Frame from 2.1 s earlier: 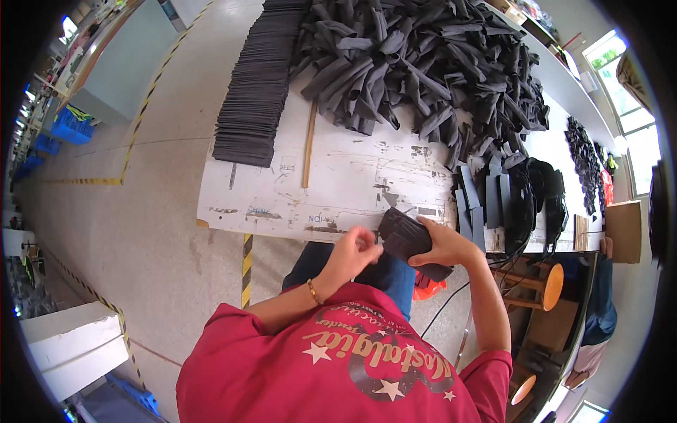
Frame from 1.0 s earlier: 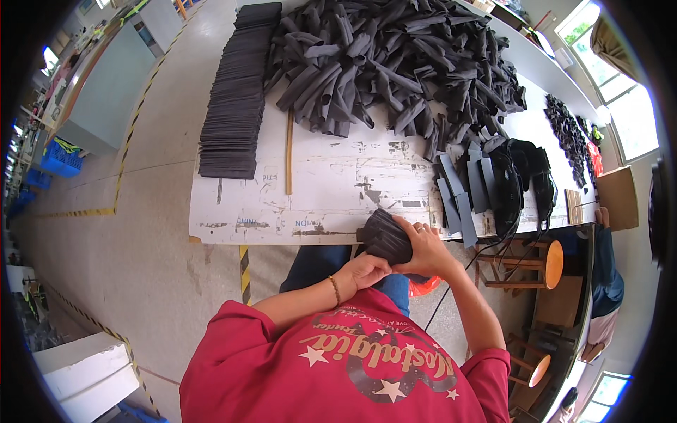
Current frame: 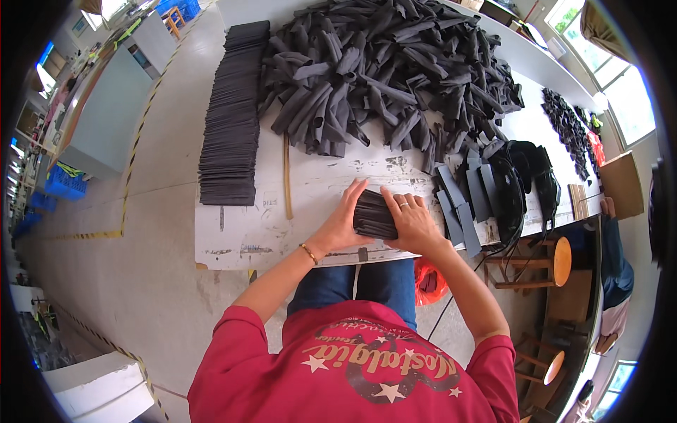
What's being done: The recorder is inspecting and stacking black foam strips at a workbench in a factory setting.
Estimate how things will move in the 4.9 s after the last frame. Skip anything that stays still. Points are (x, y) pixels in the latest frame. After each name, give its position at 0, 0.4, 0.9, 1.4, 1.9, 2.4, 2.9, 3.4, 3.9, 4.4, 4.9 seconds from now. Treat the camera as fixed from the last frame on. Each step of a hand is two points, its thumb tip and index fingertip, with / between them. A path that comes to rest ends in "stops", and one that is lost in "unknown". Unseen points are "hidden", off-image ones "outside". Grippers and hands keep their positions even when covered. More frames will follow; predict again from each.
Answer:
right hand: (390, 240)/(387, 186) (386, 247)/(381, 188) (382, 254)/(380, 188) (378, 253)/(380, 191) (371, 202)/(377, 176) (362, 211)/(376, 179) (379, 193)/(388, 167) (381, 180)/(393, 159) (385, 182)/(392, 159) (376, 188)/(389, 165) (373, 192)/(386, 169)

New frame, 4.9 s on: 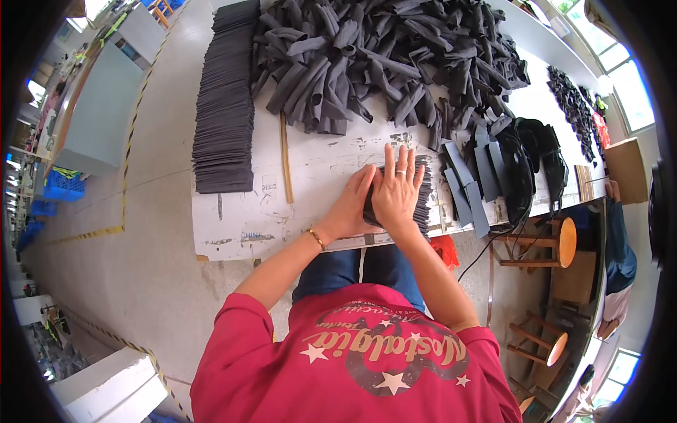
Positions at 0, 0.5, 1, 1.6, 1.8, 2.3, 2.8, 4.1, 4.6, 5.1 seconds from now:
stack of flat black strips: (397, 197) (398, 200) (398, 200) (396, 201) (397, 202) (393, 200) (389, 194) (354, 168) (309, 30) outside
left hand: (383, 228)/(373, 166) (381, 229)/(376, 168) (380, 228)/(373, 163) (380, 227)/(373, 162) (381, 225)/(374, 163) (381, 217)/(369, 156) (382, 216)/(365, 151) (364, 189)/(342, 144) (215, 58)/(215, 56) (226, 32)/(226, 23)
right hand: (378, 171)/(391, 146) (372, 178)/(387, 153) (405, 140)/(413, 121) (388, 155)/(397, 138) (386, 161)/(393, 147) (392, 230)/(398, 167) (399, 220)/(398, 177) (358, 198)/(362, 150) (304, 43)/(317, 7) (302, 6)/outside

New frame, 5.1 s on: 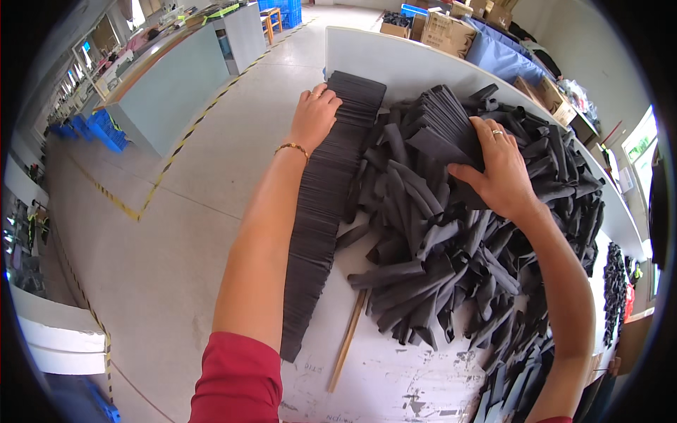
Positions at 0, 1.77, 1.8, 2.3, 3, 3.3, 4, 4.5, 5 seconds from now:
stack of flat black strips: (450, 137) (345, 117) (343, 115) (345, 114) stops
left hand: (333, 116)/(339, 104) (338, 89)/(328, 77) (335, 86)/(325, 76) (316, 87)/(315, 89) (317, 104)/(312, 95) (315, 119)/(312, 98) (427, 235)/(425, 189) (444, 284)/(434, 251) (427, 333)/(421, 295)
right hand: (459, 166)/(477, 117) (341, 129)/(347, 112) (341, 129)/(347, 111) (334, 145)/(340, 94) (453, 170)/(446, 114) (556, 284)/(568, 255) (492, 386)/(508, 367) outside/(489, 419) outside/(483, 418)

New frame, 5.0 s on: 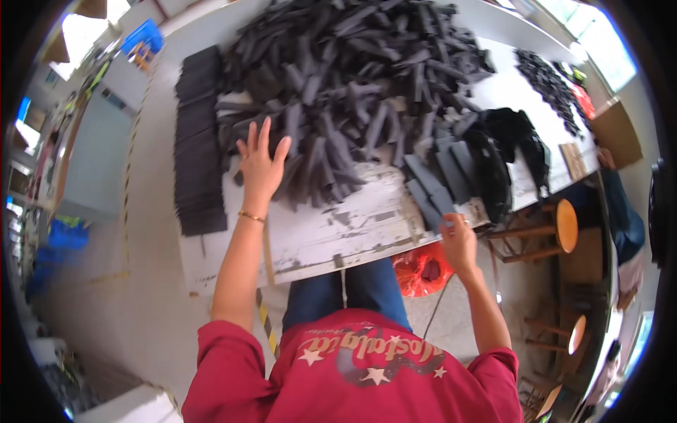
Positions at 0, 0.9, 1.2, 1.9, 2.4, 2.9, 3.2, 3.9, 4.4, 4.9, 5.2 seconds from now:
dark grey fabric sleeve: hidden hidden hidden hidden (291, 183) (298, 204) (340, 205) (343, 198) (307, 189) (318, 194) (321, 198)
flat black insert strip: hidden hidden hidden hidden (442, 205) (434, 186) (417, 188) (384, 209) (376, 219) (370, 216) (377, 213)
left hand: (286, 142)/(268, 123) (272, 225)/(260, 219) (268, 227)/(257, 222) (268, 187)/(265, 181) (284, 188)/(279, 183) (300, 212)/(299, 205) (351, 213)/(347, 201) (351, 194)/(362, 179) (313, 184)/(319, 179) (326, 187)/(331, 185) (332, 193)/(336, 188)
right hand: (443, 229)/(447, 220) (450, 220)/(455, 215) (452, 219)/(459, 211) (447, 217)/(458, 207) (446, 224)/(448, 219) (446, 204)/(449, 199) (416, 193)/(417, 187) (387, 227)/(394, 215) (388, 232)/(384, 216) (385, 228)/(375, 213) (385, 224)/(378, 210)

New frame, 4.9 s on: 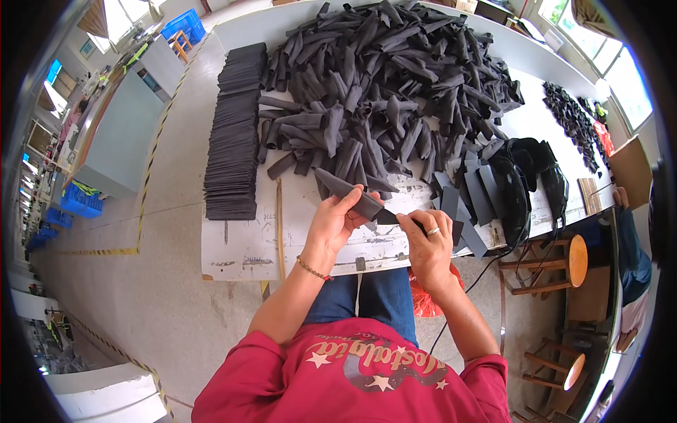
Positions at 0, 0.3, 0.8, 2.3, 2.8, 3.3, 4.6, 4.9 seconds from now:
dark grey fabric sleeve: (348, 194) (350, 198) (333, 200) (340, 209) (339, 209) (338, 208) (346, 219) (345, 228)
flat black insert strip: (396, 219) (403, 217) (386, 225) (372, 218) hidden hidden hidden hidden
left hand: (357, 188)/(361, 187) (363, 194)/(366, 190) (367, 196)/(377, 192) (344, 194)/(365, 187) (349, 199)/(368, 190) (343, 194)/(364, 183) (312, 203)/(319, 197) (311, 207)/(317, 200)
right hand: (409, 232)/(402, 215) (410, 229)/(405, 213) (383, 237)/(393, 216) (387, 237)/(391, 231) (385, 234)/(389, 230) (378, 226)/(384, 225) (379, 227)/(381, 227) (379, 230)/(380, 236)

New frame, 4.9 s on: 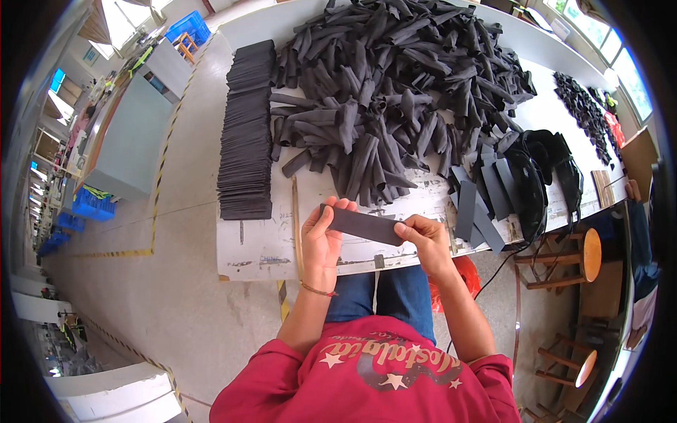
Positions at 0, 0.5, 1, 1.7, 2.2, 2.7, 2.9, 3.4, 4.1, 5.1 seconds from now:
dark grey fabric sleeve: (363, 225) (366, 231) (376, 242) (388, 241) (388, 241) (388, 241) (388, 241) (388, 241) hidden hidden
dark grey fabric sleeve: hidden hidden hidden (356, 169) (339, 178) (350, 189) (347, 193) (359, 198) (343, 205) (342, 212)
flat black insert strip: (465, 210) (465, 210) (465, 210) (465, 210) (461, 193) (408, 226) (403, 232) (400, 225) (404, 232) (385, 230)
left hand: (328, 206)/(334, 198) (330, 219)/(337, 215) (343, 215)/(347, 210) (351, 167)/(349, 164) (349, 180)/(346, 178) (347, 189)/(352, 188) (351, 188)/(358, 188) (363, 189)/(372, 191) (376, 201)/(381, 185) (376, 208)/(388, 202)
right hand: (398, 228)/(399, 234) (406, 246)/(404, 240) (405, 240)/(404, 244) (456, 207)/(473, 203) (472, 201)/(472, 192) (407, 239)/(417, 216) (405, 246)/(407, 219) (410, 235)/(405, 221) (387, 240)/(396, 212) (387, 243)/(391, 232)

